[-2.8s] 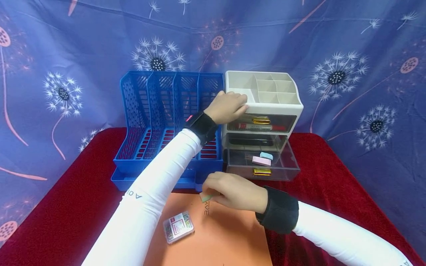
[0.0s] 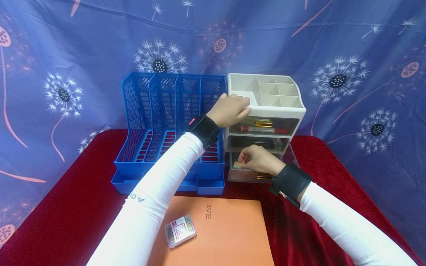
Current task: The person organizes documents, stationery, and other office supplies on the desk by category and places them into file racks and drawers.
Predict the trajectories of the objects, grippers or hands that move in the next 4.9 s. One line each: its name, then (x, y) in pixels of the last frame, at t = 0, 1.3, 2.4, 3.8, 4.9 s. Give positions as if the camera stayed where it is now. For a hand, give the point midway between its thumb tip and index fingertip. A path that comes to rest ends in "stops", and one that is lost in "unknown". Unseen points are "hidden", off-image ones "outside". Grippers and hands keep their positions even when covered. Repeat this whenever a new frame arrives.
translucent drawer with gold handle: (262, 167) (262, 167) (262, 167) (264, 162) (259, 147)
right hand: (245, 166) (244, 165) (262, 171) (269, 174) (262, 150)

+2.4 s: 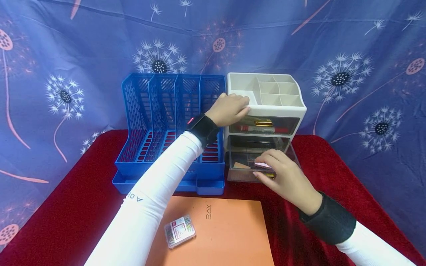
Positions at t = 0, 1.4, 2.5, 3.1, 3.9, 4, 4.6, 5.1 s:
translucent drawer with gold handle: (260, 165) (263, 162) (259, 146) stops
right hand: (260, 171) (268, 175) (262, 150) (261, 144) (256, 157) stops

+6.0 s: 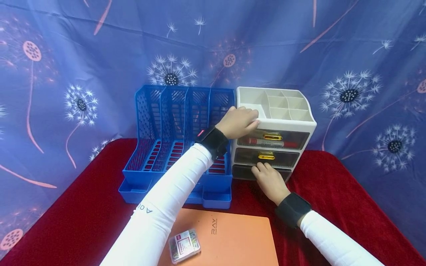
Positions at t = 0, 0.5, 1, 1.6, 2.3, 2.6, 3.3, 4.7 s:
translucent drawer with gold handle: (261, 173) (262, 177) (263, 182) (263, 188) (266, 194) stops
small clear box of clips: (184, 245) (184, 245) (184, 245) (184, 245) (184, 245) (184, 245) (184, 245) (226, 207)
right hand: (263, 173) (264, 179) (265, 186) (266, 195) (270, 207) (267, 209) (191, 252) (229, 212)

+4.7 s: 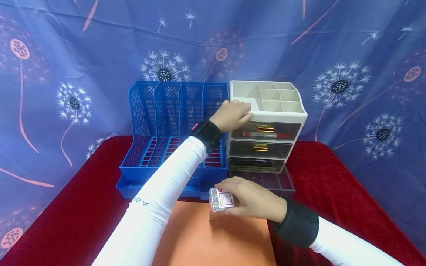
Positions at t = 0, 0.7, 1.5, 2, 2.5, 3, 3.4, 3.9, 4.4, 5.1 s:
translucent drawer with gold handle: (262, 183) (262, 183) (262, 183) (262, 183) (262, 183) (262, 183) (260, 182) (259, 182) (259, 180) (257, 173)
small clear box of clips: (222, 199) (253, 169) (255, 175) (252, 177) (250, 177) (247, 172) stops
right hand: (224, 203) (257, 172) (261, 178) (258, 181) (257, 181) (261, 183) (262, 197) (264, 195) (263, 191) (260, 181)

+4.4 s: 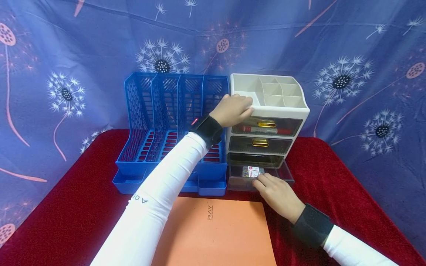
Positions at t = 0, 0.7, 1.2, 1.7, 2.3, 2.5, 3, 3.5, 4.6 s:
translucent drawer with gold handle: (260, 177) (257, 170) (256, 165) (256, 162) stops
left hand: (255, 109) (255, 109) (256, 109) (256, 109) (256, 109) (256, 109) (256, 109) (254, 110) (200, 135)
right hand: (263, 188) (260, 178) (259, 170) (257, 165) (258, 162) (257, 162) (255, 166) (255, 167) (260, 183)

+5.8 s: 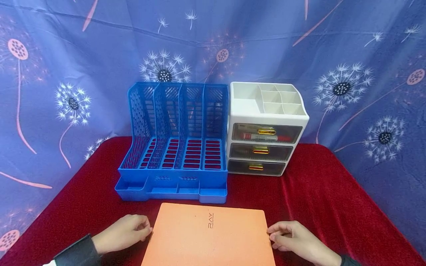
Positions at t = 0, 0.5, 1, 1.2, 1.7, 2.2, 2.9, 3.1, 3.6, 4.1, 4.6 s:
orange folder: (210, 246) (210, 246) (210, 245) (209, 246) (209, 246) (208, 247) (211, 245) (211, 245) (215, 230) (217, 199) (213, 150)
left hand: (153, 236) (151, 242) (154, 241) (153, 241) (152, 241) (151, 243) (154, 242) (155, 242) (157, 221) (152, 183) (139, 136)
right hand: (275, 239) (281, 242) (279, 240) (279, 240) (275, 240) (273, 240) (273, 238) (272, 237) (279, 220) (291, 192) (300, 154)

